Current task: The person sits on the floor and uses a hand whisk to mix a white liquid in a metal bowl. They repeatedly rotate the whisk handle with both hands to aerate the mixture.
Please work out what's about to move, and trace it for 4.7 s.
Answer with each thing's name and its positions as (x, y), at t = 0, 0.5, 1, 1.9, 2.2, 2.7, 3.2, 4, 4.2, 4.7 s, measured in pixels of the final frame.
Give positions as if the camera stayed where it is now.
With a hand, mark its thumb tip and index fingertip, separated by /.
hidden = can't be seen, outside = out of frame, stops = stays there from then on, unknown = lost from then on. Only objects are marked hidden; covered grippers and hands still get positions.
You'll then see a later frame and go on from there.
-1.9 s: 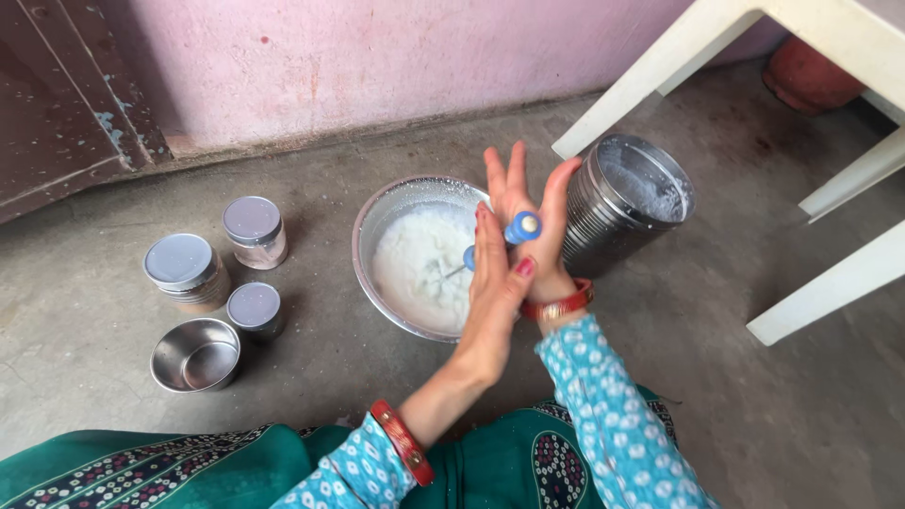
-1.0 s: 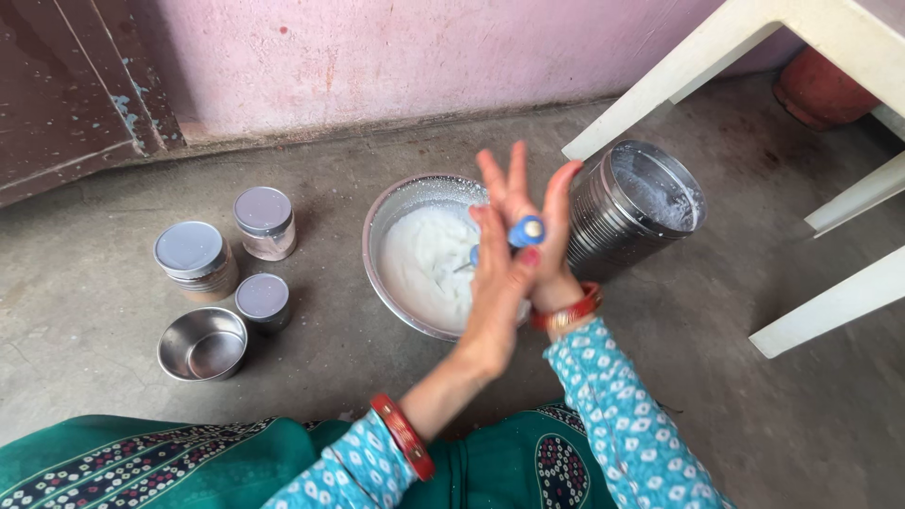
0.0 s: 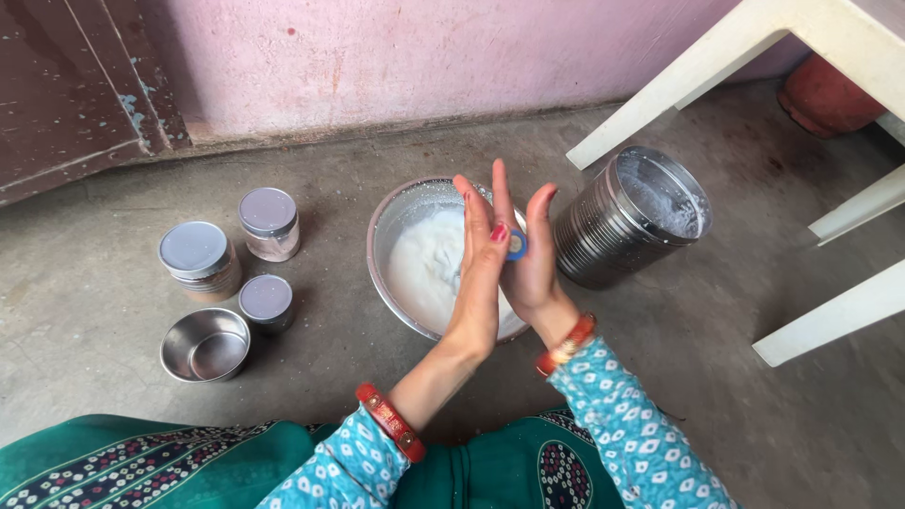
blue-handled hand whisk: (513, 246) (475, 258) (466, 253) (468, 251) (497, 255) (493, 261) (493, 251) (497, 254) (499, 246) (462, 232)
left hand: (517, 242)/(478, 193) (528, 245)/(481, 200) (518, 239)/(474, 194) (512, 238)/(478, 196) (505, 249)/(473, 206) (497, 247)/(468, 199) (500, 250)/(466, 192) (523, 282)/(468, 216) (497, 232)/(452, 177) (454, 102)/(401, 81)
right hand: (564, 183)/(502, 153) (578, 189)/(520, 160) (565, 187)/(501, 159) (569, 188)/(512, 162) (560, 187)/(502, 162) (548, 192)/(495, 166) (558, 193)/(495, 167) (573, 171)/(510, 137) (560, 192)/(497, 155) (536, 240)/(506, 199)

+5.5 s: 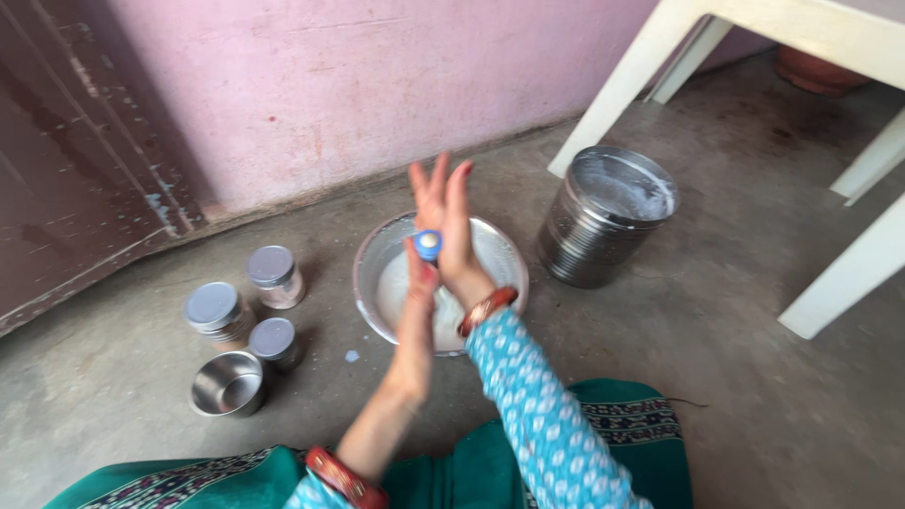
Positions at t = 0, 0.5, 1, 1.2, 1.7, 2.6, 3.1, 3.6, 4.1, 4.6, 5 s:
blue-handled hand whisk: (430, 257) (404, 279) (430, 253) (421, 250) (413, 268) (413, 248) (404, 256) (387, 253) (358, 283) (368, 285) (359, 265)
left hand: (422, 270)/(408, 240) (334, 164)/(339, 148) (386, 235)/(401, 212) (415, 277)/(416, 238) (356, 206)/(363, 189) (424, 281)/(413, 244) (358, 205)/(369, 189) (406, 233)/(394, 210) (319, 285)/(312, 281) (331, 298)/(334, 286) (313, 284)/(310, 272)
right hand: (473, 173)/(443, 151) (448, 282)/(436, 238) (482, 172)/(452, 159) (484, 144)/(428, 139) (455, 226)/(414, 211) (454, 141)/(388, 145) (454, 234)/(409, 219) (439, 235)/(394, 223) (504, 234)/(476, 241) (479, 248)/(475, 243) (504, 267)/(489, 240)

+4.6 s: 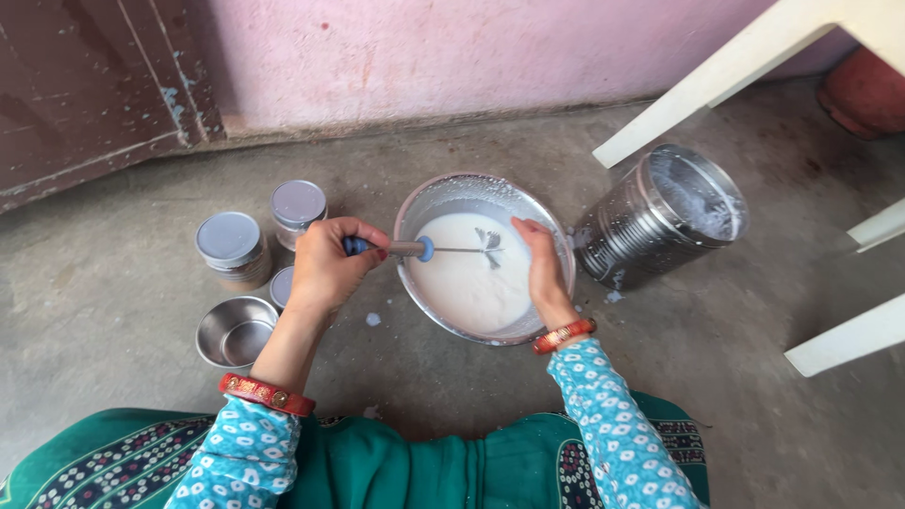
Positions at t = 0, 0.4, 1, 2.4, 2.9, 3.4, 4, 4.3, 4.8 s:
blue-handled hand whisk: (421, 249) (429, 228) (433, 270) (421, 235) (431, 239) (437, 243) (439, 240) (426, 241) (422, 243)
left hand: (378, 256)/(384, 243) (374, 240)/(374, 226) (387, 262)/(395, 248) (382, 230)/(381, 218) (426, 227)/(411, 205) (438, 229)/(424, 197) (436, 231)/(422, 202) (414, 223)/(397, 199) (409, 230)/(392, 203)
right hand: (529, 228)/(518, 220) (559, 255)/(548, 223) (547, 262)/(534, 251) (587, 230)/(536, 235) (514, 287)/(496, 291) (507, 263)/(512, 251) (499, 287)/(486, 253) (521, 278)/(496, 269) (558, 238)/(518, 217)

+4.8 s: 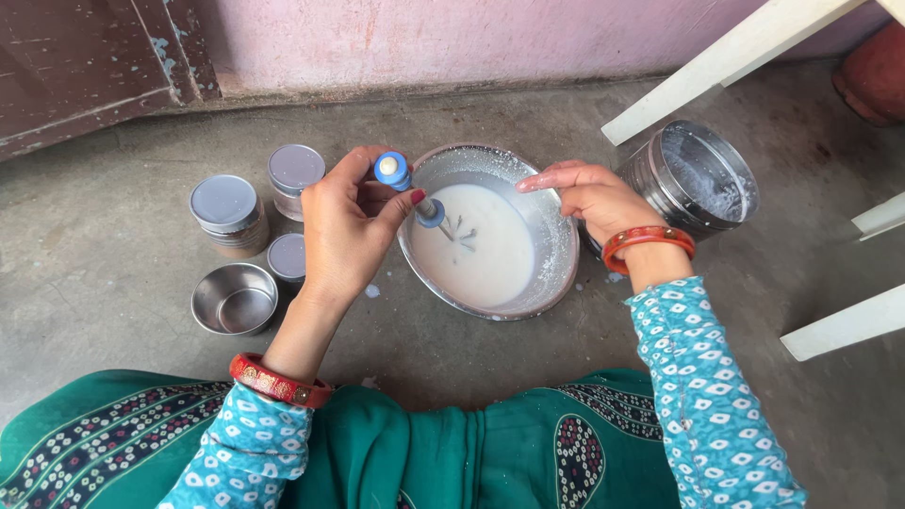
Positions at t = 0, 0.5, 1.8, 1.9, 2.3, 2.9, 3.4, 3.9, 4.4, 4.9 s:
blue-handled hand whisk: (427, 209) (426, 207) (572, 239) (570, 225) (529, 223) (526, 222) (545, 197) (519, 202) (532, 187) (501, 212)
left hand: (415, 195)/(398, 165) (414, 190)/(395, 160) (608, 244)/(548, 184) (589, 191)/(537, 146) (530, 93)/(484, 77) (618, 254)/(556, 192) (551, 117)/(501, 88) (530, 105)/(491, 69) (560, 212)/(509, 167) (496, 61)/(466, 56)
right hand: (562, 213)/(524, 190) (510, 258)/(512, 229) (654, 164)/(587, 127) (641, 173)/(577, 140) (597, 212)/(589, 168) (646, 92)/(597, 63) (636, 154)/(577, 112) (590, 165)/(561, 134) (624, 76)/(578, 53) (612, 154)/(551, 115)

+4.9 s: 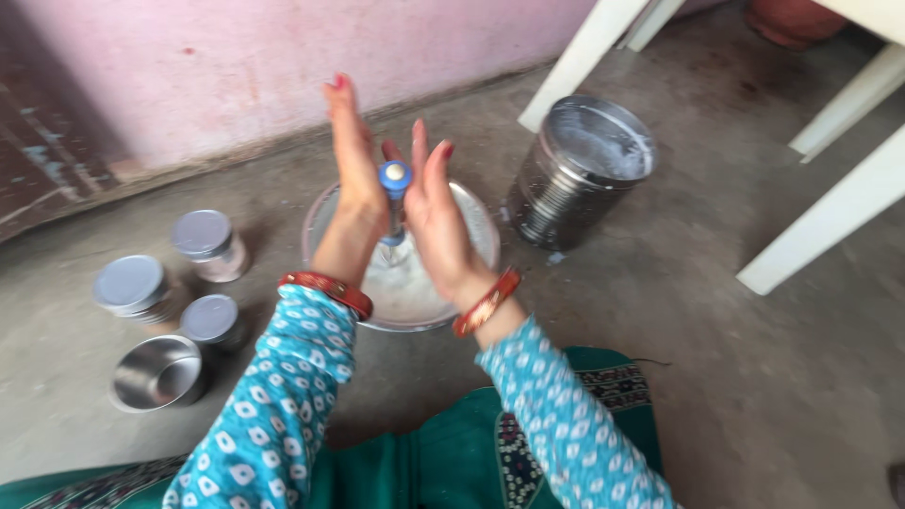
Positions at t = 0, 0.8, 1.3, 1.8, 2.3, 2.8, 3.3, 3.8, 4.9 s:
blue-handled hand whisk: (394, 226) (417, 166) (401, 227) (412, 217) (409, 192) (365, 197) (397, 238) (400, 240) (391, 208)
left hand: (340, 86)/(334, 85) (392, 171)/(380, 145) (351, 103)/(359, 105) (379, 132)/(382, 113) (402, 210)/(383, 174) (325, 135)/(304, 107) (379, 229)/(377, 194) (345, 158)/(352, 133) (345, 281)/(310, 241)
right hand: (452, 149)/(411, 122) (470, 57)/(398, 50) (466, 142)/(413, 132) (475, 133)/(456, 123) (457, 64)/(445, 59) (406, 166)/(394, 125) (447, 111)/(425, 96) (430, 164)/(407, 137) (400, 163)/(413, 128)

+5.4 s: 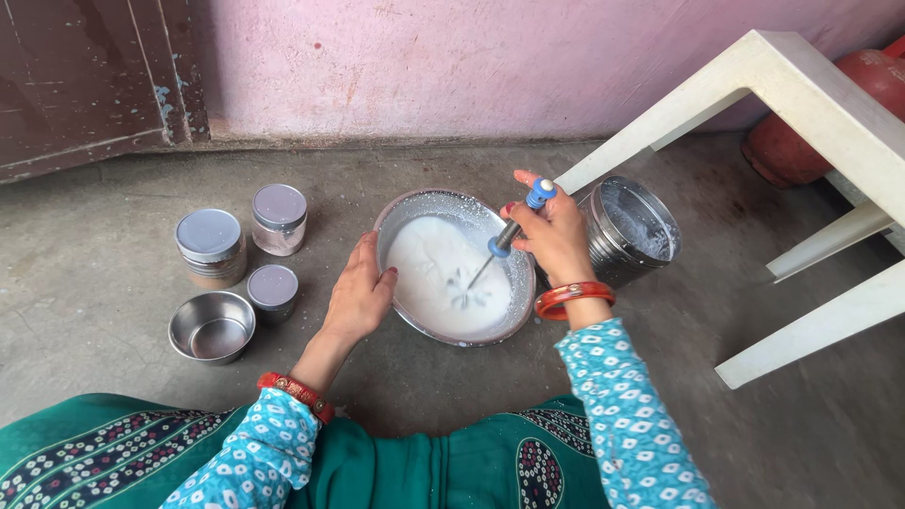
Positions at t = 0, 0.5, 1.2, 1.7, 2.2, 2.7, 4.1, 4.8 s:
blue-handled hand whisk: (501, 245) (495, 256) (497, 255) (481, 242) (486, 230) (494, 231) (512, 253) (548, 265)
left hand: (389, 272)/(370, 232) (387, 271)/(369, 233) (385, 276)/(370, 236) (384, 276)/(368, 236) (370, 277)/(372, 237) (371, 277)/(372, 239) (373, 278)/(372, 240) (405, 308)/(405, 260)
right hand: (514, 207)/(519, 177) (528, 212)/(528, 190) (522, 213)/(515, 190) (516, 206)/(515, 186) (518, 205)/(517, 184) (515, 205)/(513, 180) (542, 226)/(538, 209) (576, 246)/(574, 236)

